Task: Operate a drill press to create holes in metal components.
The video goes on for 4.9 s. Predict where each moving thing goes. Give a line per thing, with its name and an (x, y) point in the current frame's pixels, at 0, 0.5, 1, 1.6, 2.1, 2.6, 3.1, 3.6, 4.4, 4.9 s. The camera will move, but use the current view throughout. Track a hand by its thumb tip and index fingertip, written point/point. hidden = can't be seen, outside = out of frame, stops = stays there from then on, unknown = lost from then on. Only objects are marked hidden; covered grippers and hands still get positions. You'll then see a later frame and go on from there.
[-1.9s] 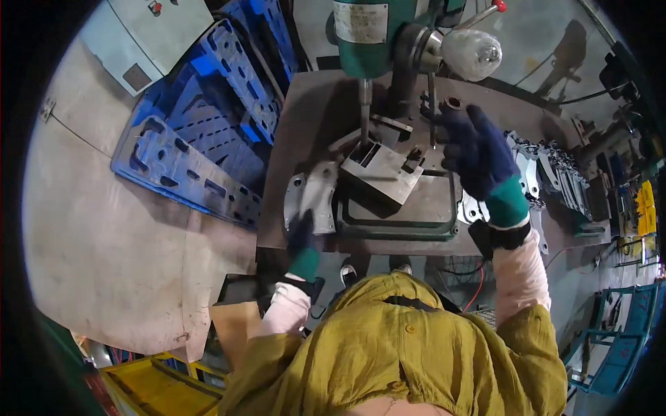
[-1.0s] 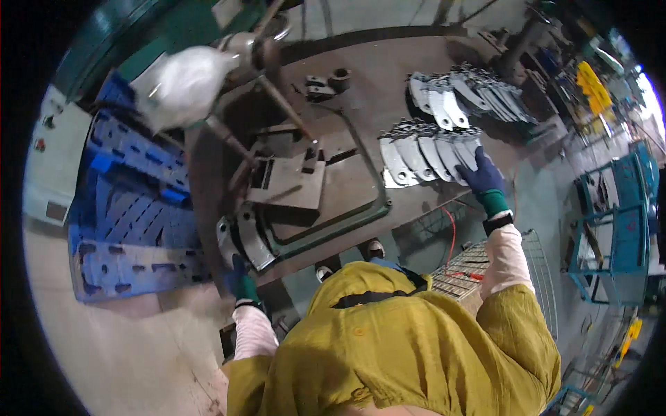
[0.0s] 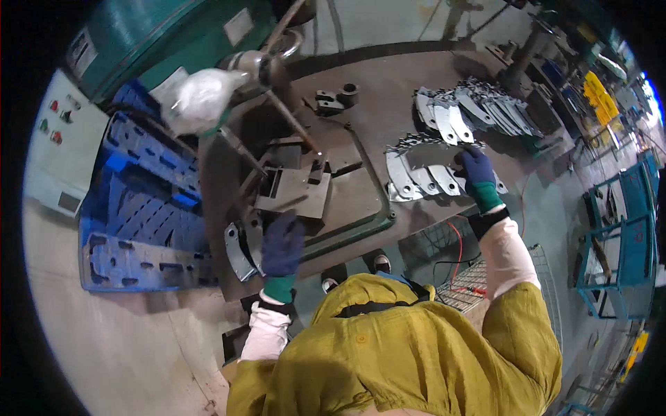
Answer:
drill press feed lever with plastic-wrapped grip: (204, 99) (204, 99) (241, 77) (271, 164) (300, 141) (308, 112) (316, 111) (331, 79) (313, 114) (279, 53)
curved metal plate: (433, 156) (301, 216) (275, 198) (272, 198) (274, 198) (276, 197) (271, 200) (272, 198) (277, 194) (271, 200)
left hand: (301, 231)/(290, 215) (311, 253)/(304, 237) (283, 211)/(287, 214) (280, 209)/(278, 210) (280, 203)/(284, 212) (280, 208)/(278, 214) (277, 208)/(280, 211) (281, 204)/(283, 211) (282, 201)/(273, 211) (271, 211)/(271, 210)
right hand: (461, 152)/(456, 151) (304, 181)/(294, 173) (227, 22)/(172, 71) (242, 128)/(214, 139) (278, 163)/(272, 153) (296, 133)/(294, 125) (298, 119)/(301, 111) (318, 83)/(314, 61) (293, 148)/(293, 145) (195, 90)/(188, 103)

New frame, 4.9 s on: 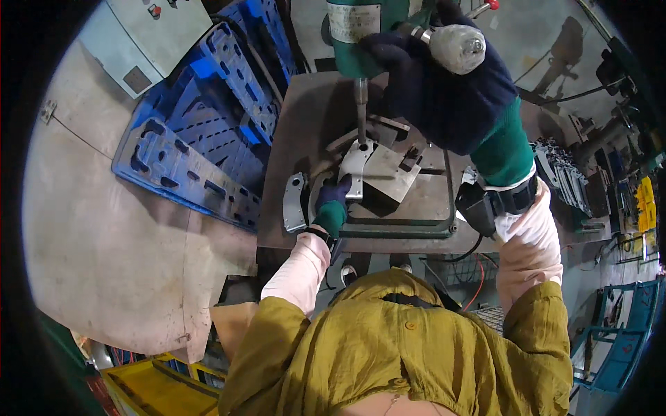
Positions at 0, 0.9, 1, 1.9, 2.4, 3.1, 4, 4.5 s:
drill press feed lever with plastic-wrapped grip: (456, 48) (441, 51) (441, 51) (441, 51) (441, 51) (441, 51) (456, 54) (418, 155)
curved metal plate: (353, 167) (290, 199) (290, 199) (290, 191) (296, 198) stops
curved metal plate: hidden hidden hidden (502, 204) (495, 198) (376, 193) (356, 167) (355, 167)
left hand: (348, 177)/(344, 178) (286, 212)/(276, 216) (290, 217)/(278, 220) (289, 197)/(274, 196) (343, 195)/(333, 179) (369, 229)/(368, 210) (358, 195)/(357, 177) (359, 176)/(358, 179)
right hand: (425, 34)/(385, 38) (516, 183)/(496, 186) (526, 197)/(510, 197) (504, 230)/(508, 216) (495, 216)/(499, 202) (443, 148)/(427, 137) (450, 25)/(400, 21) (412, 118)/(379, 107)

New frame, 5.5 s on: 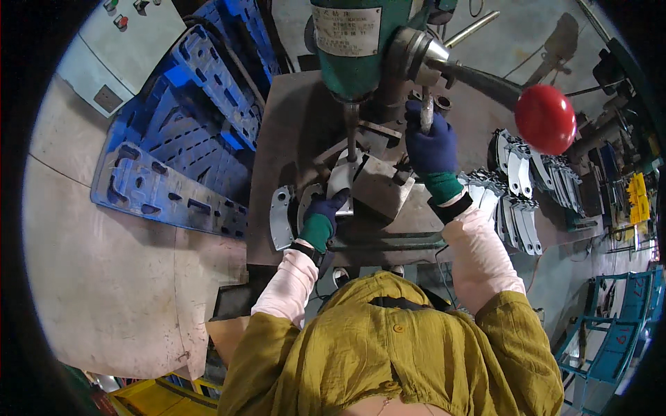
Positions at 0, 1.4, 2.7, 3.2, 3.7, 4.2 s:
drill press feed lever with plastic-wrapped grip: (427, 114) (423, 113) (319, 44) stops
curved metal plate: (341, 180) (345, 174) (279, 210) (273, 207) (280, 217) (280, 217)
curved metal plate: hidden hidden hidden (489, 203) (488, 205) (394, 233)
left hand: (328, 216)/(336, 188) (346, 188)/(335, 196) (278, 222)/(262, 226) (272, 217)/(254, 220) (332, 219)/(327, 202) (387, 252)/(384, 236)
right hand: (411, 119)/(412, 112) (404, 142)/(400, 130) (497, 183)/(476, 186) (474, 227)/(486, 209) (506, 202)/(509, 196) (431, 208)/(423, 192)

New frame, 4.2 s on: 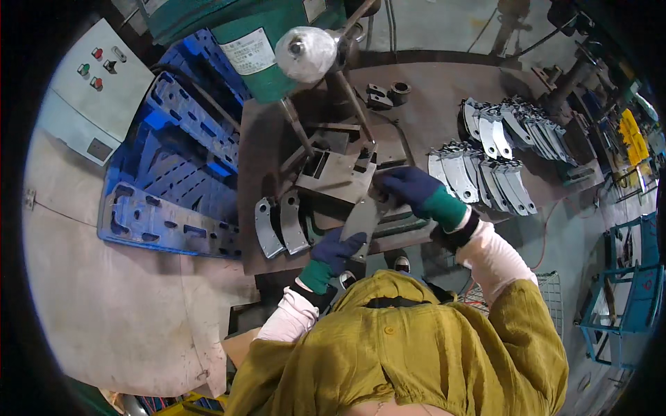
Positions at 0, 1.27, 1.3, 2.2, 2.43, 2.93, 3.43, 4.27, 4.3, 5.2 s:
drill press feed lever with plastic-wrapped grip: (307, 54) (343, 144) (343, 150) (363, 105) (362, 102) (372, 99) (381, 58) (327, 117) (329, 89) (249, 75)
curved metal plate: (361, 220) (306, 183) (306, 183) (312, 183) (311, 183) (311, 183) (308, 184) (306, 183) (309, 182) (261, 234)
left hand: (362, 241)/(359, 227) (310, 188)/(314, 202) (309, 188)/(314, 202) (318, 197)/(312, 199) (314, 193)/(302, 201) (310, 191)/(315, 201) (313, 190)/(311, 198) (306, 190)/(304, 196) (304, 190)/(302, 195) (266, 261)/(258, 249)
right hand: (386, 187)/(377, 173) (307, 109)/(269, 120) (305, 121)/(269, 129) (344, 118)/(347, 110) (344, 110)/(347, 104) (361, 110)/(359, 98) (367, 57)/(369, 43) (311, 81)/(278, 98) (313, 51)/(271, 74) (485, 169)/(476, 163)

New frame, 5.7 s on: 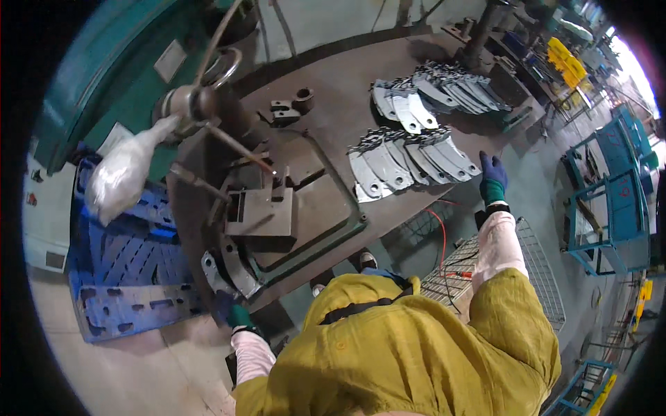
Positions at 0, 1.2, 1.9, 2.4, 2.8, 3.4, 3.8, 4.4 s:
drill press feed lever with plastic-wrapped grip: (123, 172) (123, 172) (123, 172) (123, 172) (144, 151) (203, 164) (234, 213) (254, 138)
curved metal plate: (459, 156) (450, 155) (456, 150) (299, 242) (241, 231) (244, 221) (239, 225) (244, 221)
left hand: (230, 296)/(214, 294) (200, 301)/(189, 299) (237, 275)/(230, 265) (300, 259)/(299, 250) (250, 249)/(246, 245) (246, 231)/(252, 233) (244, 237)/(248, 235) (247, 231)/(244, 239)
right hand: (482, 154)/(493, 155) (451, 170)/(463, 164) (469, 153)/(469, 148) (312, 195)/(304, 198) (155, 82)/(109, 142) (172, 134)/(157, 162) (211, 220)/(199, 209) (250, 164)/(244, 151)

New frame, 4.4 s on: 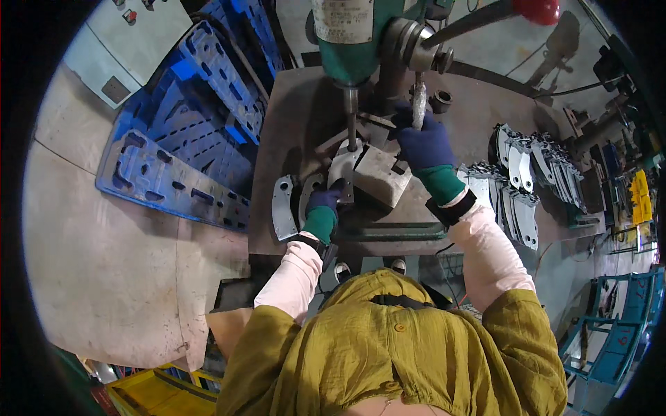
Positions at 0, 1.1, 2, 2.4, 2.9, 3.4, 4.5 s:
drill press feed lever with plastic-wrapped grip: (418, 108) (426, 102) (424, 98) (426, 128) (447, 47) stops
curved metal plate: (342, 170) (342, 169) (342, 168) (345, 170) (315, 200) (273, 213) (278, 202)
left hand: (342, 180)/(328, 185) (339, 182)/(339, 182) (342, 178)/(334, 185) (339, 174)/(341, 182) (309, 227)/(307, 221) (278, 236)/(267, 232) (263, 212)/(256, 213)
right hand: (402, 126)/(401, 112) (416, 107)/(422, 87) (408, 109)/(412, 99) (416, 97)/(385, 84) (448, 84)/(403, 95) (501, 175)/(480, 178) (462, 216)/(462, 197)

